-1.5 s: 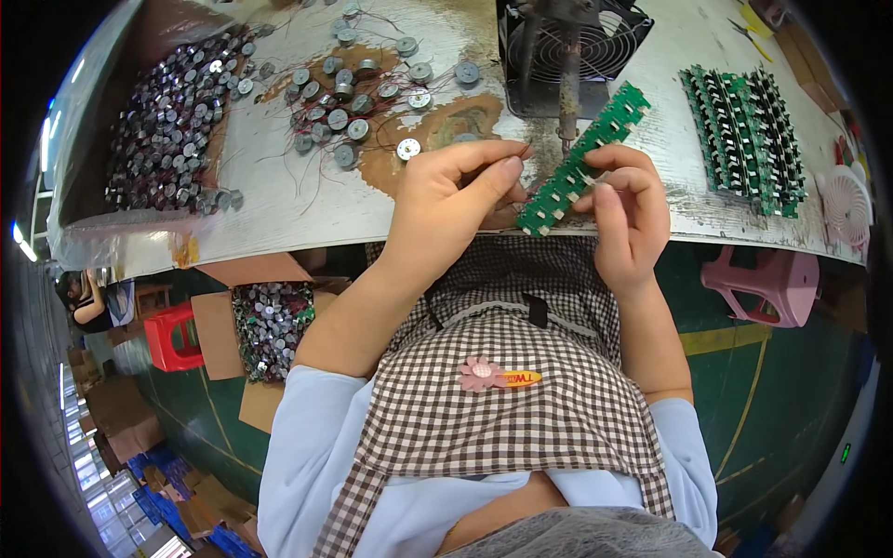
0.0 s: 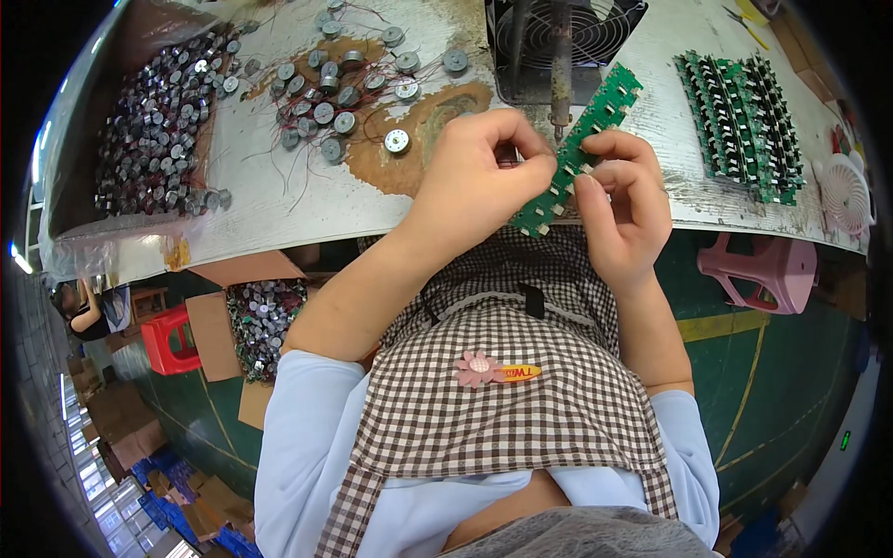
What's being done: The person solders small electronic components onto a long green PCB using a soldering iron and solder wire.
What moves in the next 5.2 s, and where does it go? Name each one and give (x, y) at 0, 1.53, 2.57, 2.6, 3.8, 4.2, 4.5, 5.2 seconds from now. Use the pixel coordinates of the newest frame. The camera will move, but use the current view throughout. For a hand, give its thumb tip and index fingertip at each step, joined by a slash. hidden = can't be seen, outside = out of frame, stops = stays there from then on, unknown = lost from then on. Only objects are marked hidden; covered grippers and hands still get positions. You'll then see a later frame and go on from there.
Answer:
long green circuit board strip: (578, 151) (565, 173) (563, 163) (563, 163) (574, 176) (549, 189) stops
left hand: (549, 162)/(539, 164) (425, 58)/(419, 43) (543, 163)/(534, 161) (543, 162)/(535, 160) (550, 169)/(543, 166) (455, 56)/(444, 43) (425, 25)/(423, 21) (542, 164)/(535, 160)
right hand: (577, 178)/(590, 177) (601, 153)/(601, 156) (571, 171)/(582, 170) (570, 170)/(581, 169) (579, 172)/(595, 169) (602, 151)/(598, 156) (596, 155)/(596, 161) (575, 173)/(585, 173)

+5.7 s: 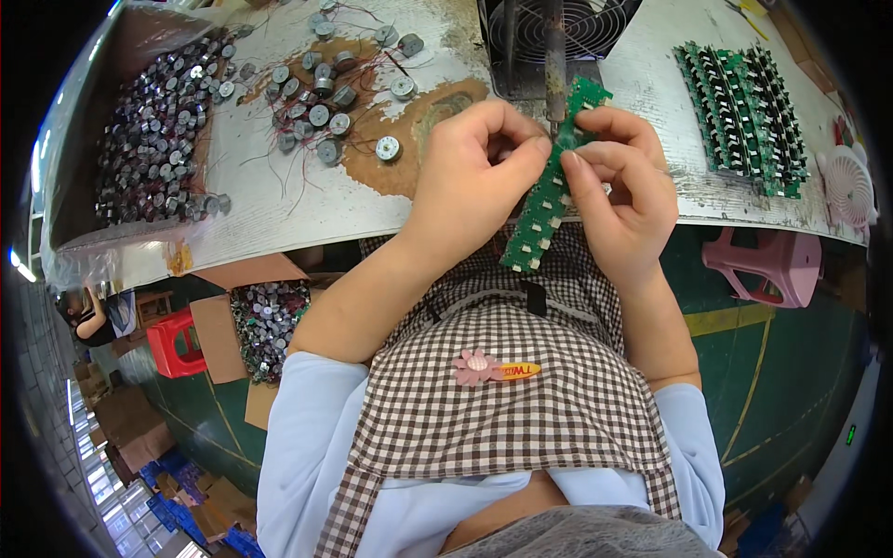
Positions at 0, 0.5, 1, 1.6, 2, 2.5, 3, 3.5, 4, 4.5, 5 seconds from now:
long green circuit board strip: (553, 174) (552, 187) (555, 203) (540, 208) (538, 209) (541, 208) (538, 207) (532, 205) (531, 205) (538, 197) (537, 209)
small round silver motor with wires: (410, 45) (410, 45) (410, 45) (410, 45) (315, 66) (338, 108) (363, 153) hidden hidden hidden hidden
left hand: (546, 146)/(537, 146) (546, 158)/(537, 154) (551, 173)/(541, 172) (368, 54)/(361, 59) (246, 25)/(270, 17) (366, 62)/(361, 58) (353, 85)/(355, 49) (461, 142)/(477, 121) (535, 160)/(524, 160) (545, 141)/(536, 142) (547, 156)/(537, 153)
right hand: (569, 160)/(580, 155) (571, 165)/(581, 161) (577, 171)/(590, 168) (594, 152)/(598, 157) (588, 152)/(595, 156) (583, 153)/(590, 157) (582, 153)/(586, 157) (571, 170)/(580, 167) (573, 171)/(582, 171) (572, 152)/(582, 151) (576, 171)/(584, 168)

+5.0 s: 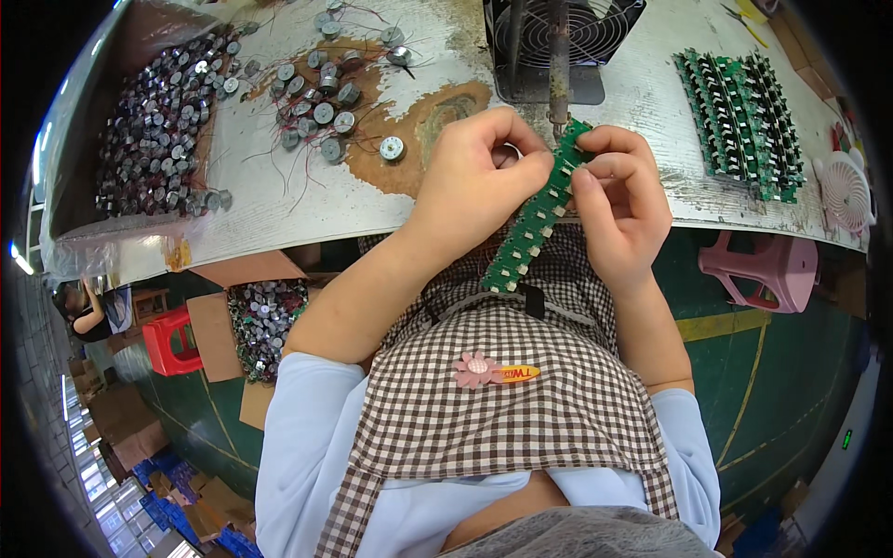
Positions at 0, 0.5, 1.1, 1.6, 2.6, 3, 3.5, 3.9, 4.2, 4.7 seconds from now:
long green circuit board strip: (537, 209) (537, 212) (541, 215) (533, 215) (525, 223) (530, 215) (530, 225) (531, 220) (529, 226) (532, 237)
thin solder wire: (573, 167) (563, 159) (585, 156) (585, 161) (565, 170) (563, 153) (569, 165) (566, 147) (564, 163) (591, 159)
left hand: (548, 158)/(538, 155) (546, 162)/(536, 161) (415, 47)/(404, 24) outside (537, 164)/(530, 165) (545, 152)/(539, 155) (544, 162)/(539, 160) (543, 145)/(535, 146) (543, 156)/(534, 156) (474, 287)/(503, 272)

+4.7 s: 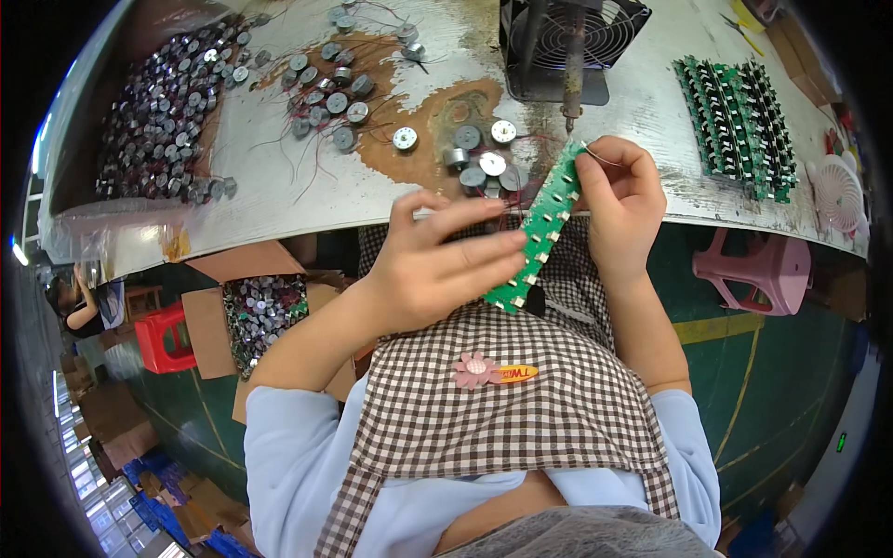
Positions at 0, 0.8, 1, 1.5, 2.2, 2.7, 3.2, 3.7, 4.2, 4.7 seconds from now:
long green circuit board strip: (541, 227) (437, 214) (438, 213) (420, 191) (403, 172) (394, 169) (403, 167) (371, 163) (373, 153) (390, 166)
left hand: (485, 275)/(515, 260) (384, 155)/(418, 156) (390, 163)/(421, 175) (365, 152)/(400, 151) (364, 131)/(393, 128) (370, 138)/(385, 149) (385, 167)/(403, 172) (356, 166)/(383, 155) (365, 163)/(383, 164) (395, 188)/(416, 205)
right hand: (581, 164)/(595, 152) (425, 189)/(448, 183) (428, 177)/(438, 176) (404, 131)/(414, 120) (395, 175)/(403, 171) (390, 160)/(411, 162) (406, 131)/(421, 134) (393, 194)/(398, 189) (404, 188)/(412, 185) (449, 146)/(449, 161)

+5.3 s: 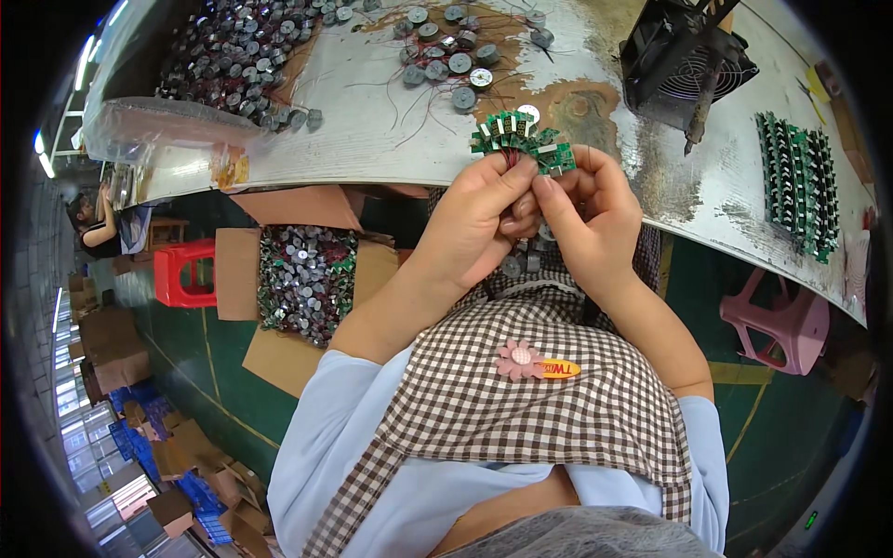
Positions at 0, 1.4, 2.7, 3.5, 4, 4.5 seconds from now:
long green circuit board strip: (772, 174) (772, 174) (694, 183) (674, 190) (698, 175) (700, 164)
small round silver motor with wires: (527, 116) (527, 116) (527, 116) (527, 116) (535, 142) (542, 172)
left hand: (526, 156)/(536, 176) (303, 205)/(286, 190) (675, 215)/(670, 221) (562, 131)/(523, 129) (533, 122)/(527, 103) (569, 121)/(570, 129)
right hand: (540, 182)/(556, 155) (710, 214)/(726, 206) (695, 244)/(694, 240) (701, 230)/(694, 232) (682, 213)/(691, 219) (687, 213)/(686, 216)

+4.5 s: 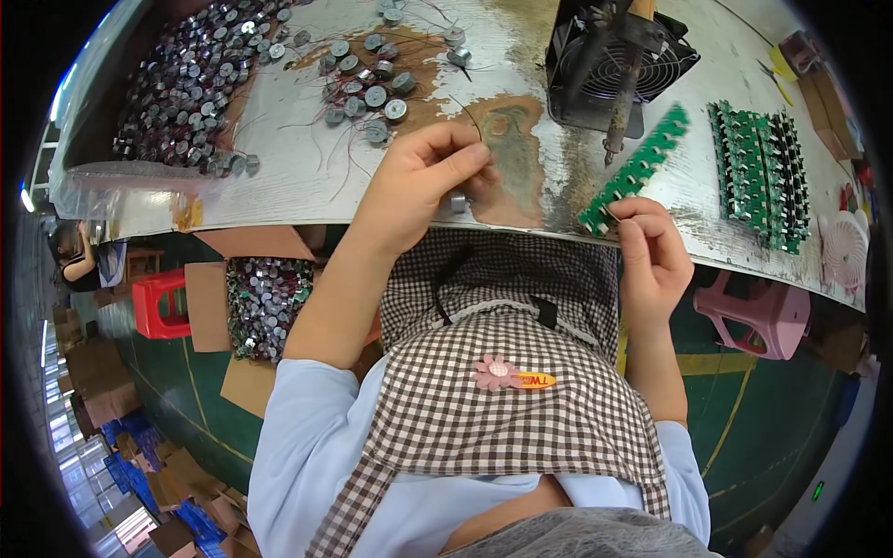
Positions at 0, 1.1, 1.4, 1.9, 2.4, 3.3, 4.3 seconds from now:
long green circuit board strip: (635, 170) (663, 143) (670, 130) (661, 144) (663, 131) (664, 139) (640, 158)
small round silver motor with wires: (455, 202) (525, 234) (544, 243) (536, 246) (530, 236) (534, 229) (500, 118)
thin solder wire: (611, 213) (609, 192) (620, 178) (615, 198) (610, 184) (634, 168) (620, 191)
left hand: (482, 145)/(488, 151) (589, 177)/(580, 180) (593, 162)/(585, 165) (592, 181)/(587, 176) (595, 169)/(583, 167) (593, 169)/(583, 169) (426, 31)/(428, 10)
right hand: (624, 225)/(623, 227) (617, 203)/(628, 204) (620, 189)/(634, 189) (617, 205)/(627, 206) (614, 193)/(628, 192) (637, 179)/(646, 175) (628, 200)/(632, 197)

